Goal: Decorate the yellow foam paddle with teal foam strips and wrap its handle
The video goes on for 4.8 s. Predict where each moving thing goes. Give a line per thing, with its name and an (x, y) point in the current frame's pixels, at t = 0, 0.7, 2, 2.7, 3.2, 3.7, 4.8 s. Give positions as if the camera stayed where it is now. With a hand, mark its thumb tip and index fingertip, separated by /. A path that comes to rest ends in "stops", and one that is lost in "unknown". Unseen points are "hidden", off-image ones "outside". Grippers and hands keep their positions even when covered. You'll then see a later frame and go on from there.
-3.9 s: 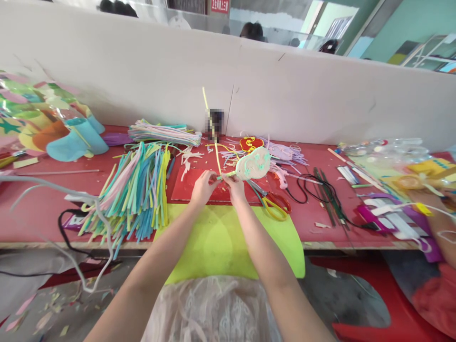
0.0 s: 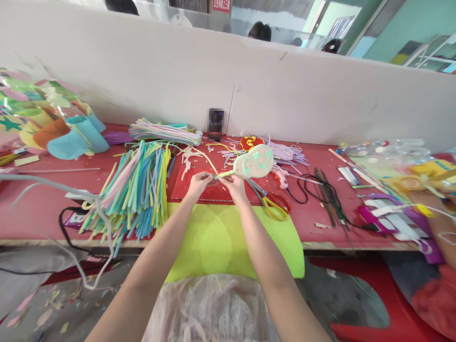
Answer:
yellow paddle with teal decoration: (252, 163) (253, 162) (250, 163) (261, 169) (263, 170) (255, 172) (253, 178)
long yellow strip: (202, 154) (200, 151) (196, 150) (213, 213) (209, 216) (206, 217) (201, 217)
left hand: (214, 175)/(214, 177) (216, 177)/(214, 178) (210, 172)/(211, 171) (221, 181)/(224, 176) (221, 179)/(218, 176) stops

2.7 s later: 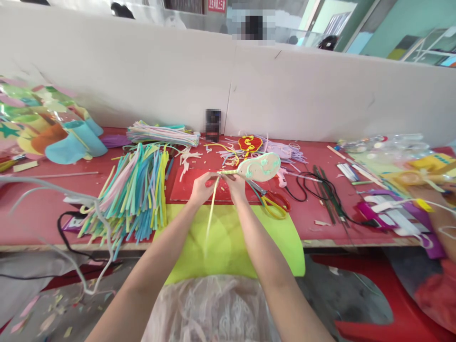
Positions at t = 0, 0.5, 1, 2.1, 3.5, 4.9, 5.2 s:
yellow paddle with teal decoration: (258, 168) (260, 169) (252, 171) (250, 177) (257, 169) (248, 168) (250, 167)
long yellow strip: (211, 214) (207, 216) (205, 218) (200, 218) (191, 218) (193, 214) (189, 215)
left hand: (218, 181)/(221, 176) (219, 179)/(216, 177) (218, 180)/(215, 179) (216, 179)/(214, 179) (214, 178)/(214, 176) stops
right hand: (223, 174)/(222, 173) (223, 174)/(222, 172) (221, 175)/(221, 173) (221, 177)/(223, 175) (222, 178)/(221, 177) (220, 183)/(218, 182) (220, 183)/(219, 183)

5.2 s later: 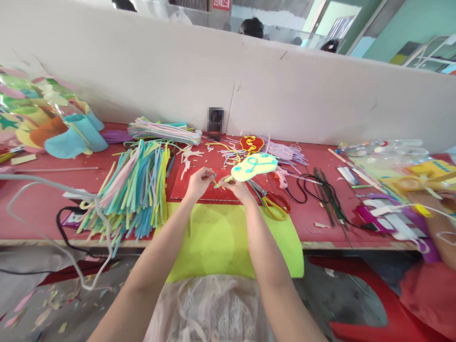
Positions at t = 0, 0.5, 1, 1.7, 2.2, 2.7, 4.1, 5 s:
yellow paddle with teal decoration: (253, 167) (264, 175) (262, 176) (260, 169) (253, 171) (246, 172) (257, 176) (251, 167)
long yellow strip: (190, 214) (219, 176) (201, 207) (192, 213) (204, 205) (200, 208) (204, 203) (215, 184)
left hand: (215, 177)/(214, 176) (217, 178)/(218, 176) (223, 182)/(220, 186) (214, 175)/(211, 180) (223, 181)/(219, 184) (223, 184)/(221, 189) (221, 181)/(218, 185) (219, 181)/(215, 187)
right hand: (222, 183)/(222, 183) (227, 176)/(225, 176) (231, 172)/(233, 173) (226, 177)/(226, 177) unknown

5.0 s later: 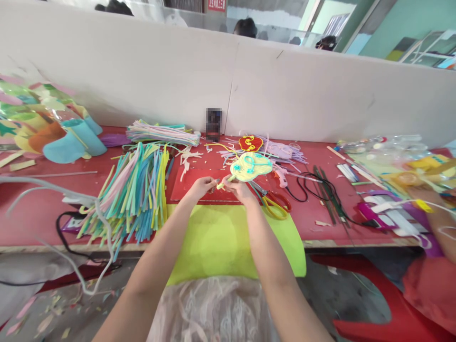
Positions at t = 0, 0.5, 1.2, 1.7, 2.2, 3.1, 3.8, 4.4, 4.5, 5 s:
yellow paddle with teal decoration: (250, 167) (259, 181) (258, 180) (246, 171) (256, 167) hidden (245, 171) (247, 169) (247, 166) (251, 166)
long yellow strip: (214, 184) (186, 202) (218, 178) (215, 184) (216, 180) (221, 177) (220, 183) (220, 186) stops
right hand: (225, 181)/(225, 182) (220, 178)/(220, 177) (227, 172)/(227, 173) (225, 176)/(228, 180) (222, 180)/(223, 180) unknown

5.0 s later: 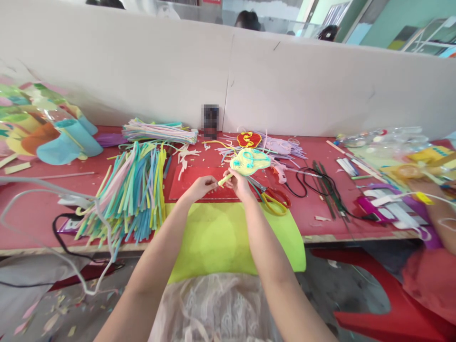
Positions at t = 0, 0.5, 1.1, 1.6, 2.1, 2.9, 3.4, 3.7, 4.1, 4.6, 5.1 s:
yellow paddle with teal decoration: (249, 162) (244, 157) (242, 155) (243, 153) (246, 156) (252, 157) (256, 160) (259, 162) (256, 164) (244, 163) (240, 160)
long yellow strip: (219, 185) (220, 188) (220, 186) (219, 184) (216, 181) (214, 179) (215, 176) (216, 175) (212, 190) (219, 182) (219, 187)
left hand: (219, 185)/(216, 188) (219, 188)/(217, 190) (220, 191)/(221, 190) (217, 187)/(217, 185) (215, 182)/(213, 183) (211, 177)/(212, 184) (213, 176)/(214, 181) (217, 176)/(217, 179) (221, 177)/(220, 182) (222, 182)/(222, 186) (220, 183)/(217, 189)
right hand: (229, 169)/(227, 176) (226, 175)/(224, 185) (223, 175)/(221, 183) (225, 171)/(224, 178) (224, 173)/(224, 176) (225, 172)/(225, 173) (226, 171)/(226, 172) (230, 168)/(230, 168) (232, 167)/(232, 168) (233, 168)/(232, 170) (227, 177)/(226, 178)

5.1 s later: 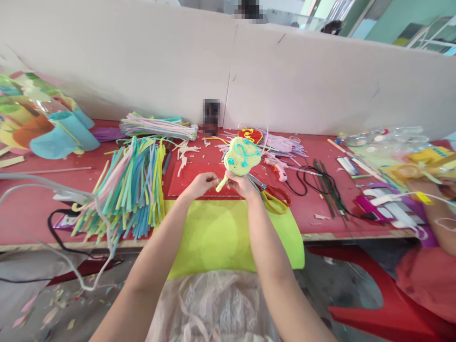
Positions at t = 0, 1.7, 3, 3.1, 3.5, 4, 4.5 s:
yellow paddle with teal decoration: (242, 157) (258, 159) (246, 154) (248, 154) (253, 155) (259, 157) (255, 160)
long yellow strip: (219, 184) (221, 185) (217, 179) (217, 178) (215, 175) (218, 174) (221, 179)
left hand: (220, 180)/(217, 186) (224, 179)/(223, 185) (214, 175)/(213, 178) (213, 174)/(213, 178) (212, 172)/(213, 176) (217, 175)/(217, 179) (222, 177)/(221, 182)
right hand: (228, 174)/(227, 175) (234, 163)/(232, 165) (226, 171)/(223, 174) (225, 171)/(223, 174) (227, 168)/(225, 173) (229, 166)/(229, 167) (230, 164)/(229, 165)

